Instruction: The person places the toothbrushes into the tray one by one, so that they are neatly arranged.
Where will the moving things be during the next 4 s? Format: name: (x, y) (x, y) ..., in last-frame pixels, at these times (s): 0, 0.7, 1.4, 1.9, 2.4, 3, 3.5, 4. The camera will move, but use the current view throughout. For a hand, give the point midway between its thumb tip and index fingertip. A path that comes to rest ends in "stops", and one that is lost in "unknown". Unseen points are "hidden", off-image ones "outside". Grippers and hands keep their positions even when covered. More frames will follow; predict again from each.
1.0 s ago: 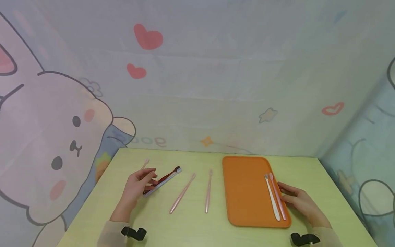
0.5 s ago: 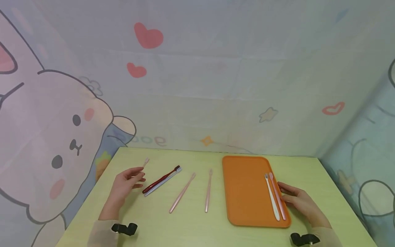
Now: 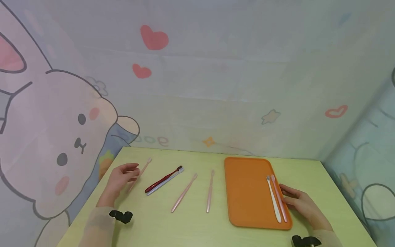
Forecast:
left hand: (141, 165) (139, 169) (141, 173) stops

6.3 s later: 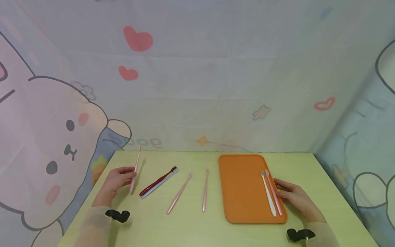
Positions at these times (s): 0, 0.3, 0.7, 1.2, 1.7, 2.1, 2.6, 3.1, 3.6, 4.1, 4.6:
pink toothbrush: (136, 170) (137, 167) (137, 166) (136, 165) (146, 165) (151, 167) (152, 167) (151, 166) (159, 169) (177, 172) (192, 174)
left hand: (139, 168) (140, 166) (141, 165) (142, 166) (151, 167) (156, 168) (157, 167) (156, 167) (164, 169) (180, 172) (193, 175)

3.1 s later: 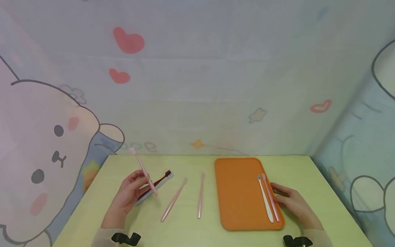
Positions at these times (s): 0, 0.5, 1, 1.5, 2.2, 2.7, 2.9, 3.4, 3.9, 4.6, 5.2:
pink toothbrush: (144, 172) (152, 174) (171, 177) (187, 179) (222, 190) (240, 195) (245, 195) (254, 197) (262, 199) stops
left hand: (149, 173) (157, 174) (174, 178) (188, 180) (219, 188) (237, 193) (242, 193) (251, 193) (258, 195) stops

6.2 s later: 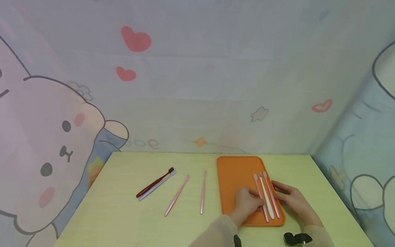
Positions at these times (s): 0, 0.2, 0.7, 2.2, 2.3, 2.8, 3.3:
left hand: (256, 194) (256, 193) (254, 190) (232, 193) (229, 193) (211, 188) (186, 187)

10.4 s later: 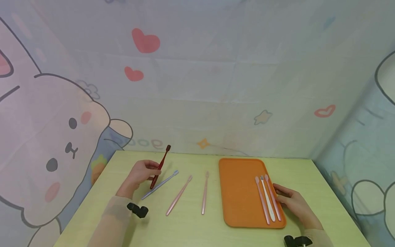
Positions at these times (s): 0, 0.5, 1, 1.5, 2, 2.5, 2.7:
dark red toothbrush: (160, 167) (165, 164) (170, 163) (174, 167) (179, 168) (197, 174) (208, 178)
left hand: (161, 166) (166, 163) (171, 164) (176, 167) (179, 168) (198, 173) (208, 176)

